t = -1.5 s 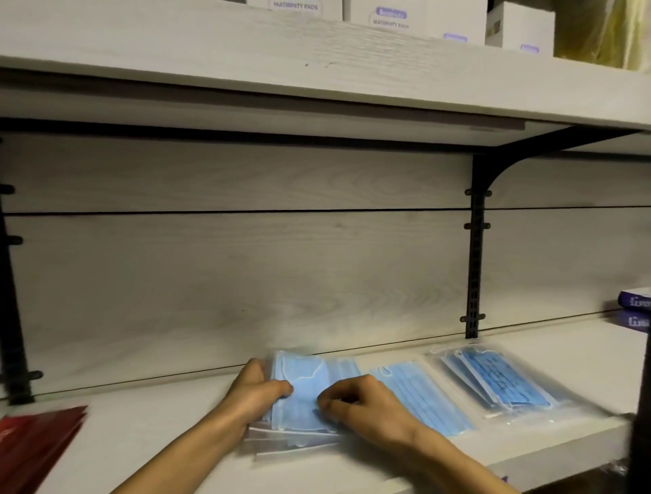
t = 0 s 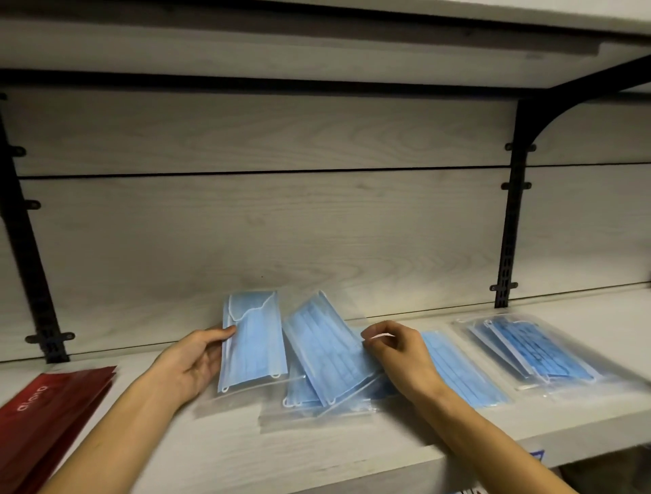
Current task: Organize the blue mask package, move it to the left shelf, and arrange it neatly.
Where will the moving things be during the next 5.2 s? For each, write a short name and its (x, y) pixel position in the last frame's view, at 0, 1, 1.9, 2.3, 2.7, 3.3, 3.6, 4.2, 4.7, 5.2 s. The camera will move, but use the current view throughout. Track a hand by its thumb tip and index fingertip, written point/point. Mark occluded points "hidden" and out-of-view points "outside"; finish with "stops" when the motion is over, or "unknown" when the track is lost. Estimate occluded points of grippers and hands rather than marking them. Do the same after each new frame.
stack of plain blue mask packets: (252, 341) (285, 373) (272, 369) (258, 356) (262, 361) (276, 387) (281, 383) (285, 383) (274, 386) (279, 387)
plain blue mask packet: (331, 349) (316, 368) hidden hidden hidden hidden hidden hidden hidden hidden
plain blue mask packet: hidden hidden (332, 355) (353, 311) (340, 323) (295, 364) (293, 363) (296, 366) (289, 370) (293, 371)
plain blue mask packet: hidden hidden hidden (344, 382) (344, 382) (344, 382) (344, 382) (351, 367) (350, 370) (349, 376)
left hand: (238, 336)/(244, 332) (274, 353)/(282, 344) (246, 360)/(252, 351) (230, 358)/(239, 347) (240, 345)/(246, 344) (273, 358)/(250, 328) (284, 359)/(251, 319) (280, 361)/(278, 341) (281, 355)/(266, 342) (283, 353)/(269, 343)
right hand: (373, 343)/(363, 340) (338, 368)/(330, 338) (359, 345)/(355, 345) (380, 320)/(381, 313) (373, 329)/(375, 322) (350, 346)/(361, 368) (346, 356)/(335, 366) (355, 360)/(354, 348) (376, 352)/(362, 335) (371, 372)/(357, 368)

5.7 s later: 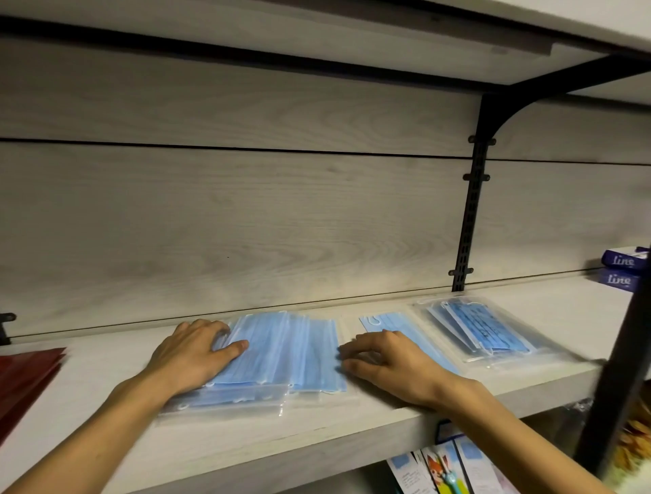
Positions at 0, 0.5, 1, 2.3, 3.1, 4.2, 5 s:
stack of plain blue mask packets: (239, 367) (244, 363) (258, 363) (262, 362) (263, 362) (268, 357) (244, 372)
plain blue mask packet: (253, 349) (257, 347) (267, 348) hidden hidden hidden hidden
plain blue mask packet: (318, 355) (320, 356) (334, 358) (286, 342) (286, 343) (282, 340) hidden
plain blue mask packet: (407, 343) (407, 343) (407, 343) (407, 343) (386, 347) (379, 317) (282, 366)
left hand: (245, 336)/(231, 324) (249, 332)/(237, 315) (277, 334)/(259, 315) (262, 340)/(250, 317) (256, 339)/(245, 323) (257, 339)/(247, 325) (271, 347)/(267, 324)
right hand: (343, 360)/(339, 351) (347, 365)/(350, 329) (357, 357)/(351, 361) (354, 329)/(351, 325) (421, 351)/(416, 324) (393, 317)/(403, 313) (308, 313)/(296, 302)

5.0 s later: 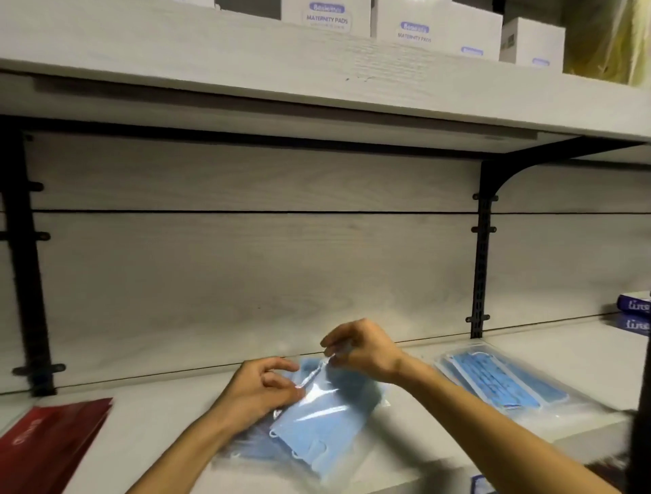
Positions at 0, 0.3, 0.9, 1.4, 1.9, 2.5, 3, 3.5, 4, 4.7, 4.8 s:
stack of plain blue mask packets: (280, 423) (279, 425) (289, 411) (286, 405) (292, 372) (277, 323) (277, 344) (282, 343) (279, 349) (275, 395) (269, 402)
plain blue mask packet: (325, 416) (307, 406) (297, 392) hidden hidden hidden hidden hidden hidden hidden hidden
left hand: (305, 397)/(299, 374) (282, 388)/(284, 372) (276, 378)/(268, 373) (285, 381)/(261, 374) (291, 374)/(265, 353) (280, 340)/(264, 316) (287, 365)/(270, 330) (279, 346)/(271, 322) (274, 337)/(267, 326) (258, 392)/(257, 389) (251, 395)/(250, 391)
right hand: (337, 363)/(326, 352) (337, 345)/(326, 337) (328, 381)/(349, 398) (324, 381)/(339, 384) (324, 378)/(337, 329) (311, 354)/(325, 320) (299, 372)/(311, 348) (310, 371)/(315, 341) (306, 377)/(310, 342) (301, 399)/(312, 388) (303, 397)/(310, 398)

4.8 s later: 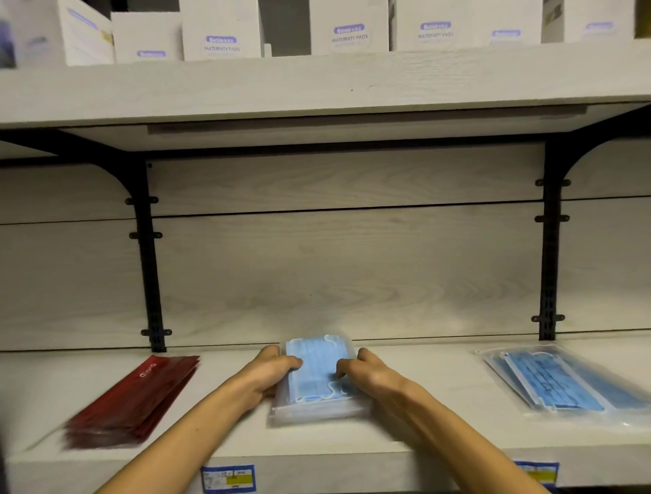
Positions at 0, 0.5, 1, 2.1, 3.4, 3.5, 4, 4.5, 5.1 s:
stack of plain blue mask packets: (318, 377) (298, 391) (284, 392) (286, 382) stops
cartoon-print blue mask packet: (552, 381) (552, 381) (552, 381) (552, 381) (464, 368) (470, 371) (474, 384) (462, 392) (438, 390)
cartoon-print blue mask packet: hidden hidden hidden hidden hidden hidden (523, 390) (523, 390) (499, 380)
left hand: (299, 365)/(298, 362) (284, 366)/(270, 369) (264, 354)/(251, 371) (397, 351)/(373, 346) (456, 354)/(430, 324) (461, 345)/(431, 328) (436, 344)/(441, 330) (445, 339)/(440, 332) (419, 337)/(417, 335)
right hand: (340, 369)/(346, 371) (323, 381)/(331, 384) (318, 385)/(325, 389) (450, 371)/(457, 347) (479, 347)/(491, 328) (480, 350)/(490, 326) (483, 339)/(489, 321) (493, 341)/(490, 339) (485, 361)/(492, 355)

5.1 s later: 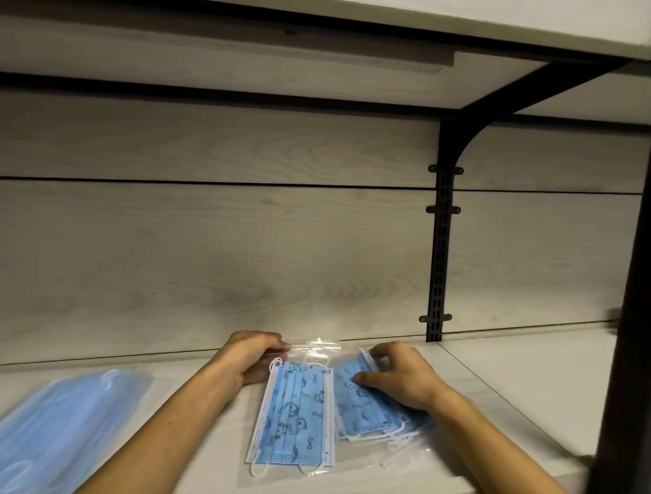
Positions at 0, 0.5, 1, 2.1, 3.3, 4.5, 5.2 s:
cartoon-print blue mask packet: (364, 397) (376, 369) (382, 343) (312, 372) (310, 373) (327, 412) (312, 406)
cartoon-print blue mask packet: hidden hidden (400, 411) (400, 411) (400, 411) (400, 411) (391, 398)
left hand: (284, 346)/(285, 343) (281, 345)/(282, 341) (277, 348)/(278, 340) (270, 341)/(275, 334) (280, 351)/(277, 334) (289, 359)/(303, 348) (280, 356)/(291, 347)
right hand: (352, 375)/(364, 366) (395, 330)/(392, 323) (393, 314)/(384, 305) (355, 371)/(354, 345) (359, 347)/(354, 331) (345, 348)/(345, 335) (366, 366)/(383, 370)

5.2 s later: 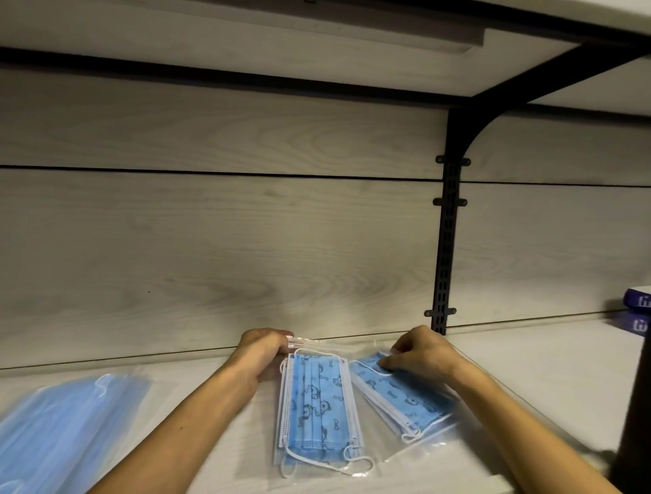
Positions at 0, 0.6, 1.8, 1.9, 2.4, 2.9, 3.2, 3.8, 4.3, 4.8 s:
cartoon-print blue mask packet: (321, 405) (317, 404) (323, 418) (324, 418) (325, 432) (320, 407) (322, 421) hidden hidden hidden
cartoon-print blue mask packet: (400, 394) (392, 348) (340, 359) (343, 357) (349, 373) (367, 343) (344, 369) (318, 398) (320, 401) (322, 402)
cartoon-print blue mask packet: hidden (410, 410) (410, 410) (410, 410) (410, 410) (410, 410) (410, 410) (402, 396) (407, 357) (384, 348)
left hand: (286, 354)/(297, 345) (284, 348)/(293, 338) (298, 352)/(291, 343) (296, 352)/(293, 342) (316, 349)/(313, 343) (278, 339)/(289, 342) (299, 326)/(293, 339) (292, 353)/(299, 342) (284, 352)/(294, 345) (301, 326)/(308, 341)
right hand: (375, 362)/(391, 366) (398, 304)/(400, 297) (364, 346)/(372, 352) (367, 337)/(378, 342) (350, 355)/(351, 328) (380, 329)/(378, 322) (356, 354)/(356, 337) (371, 368)/(394, 368) (412, 320)/(412, 319) (391, 327)/(393, 329)

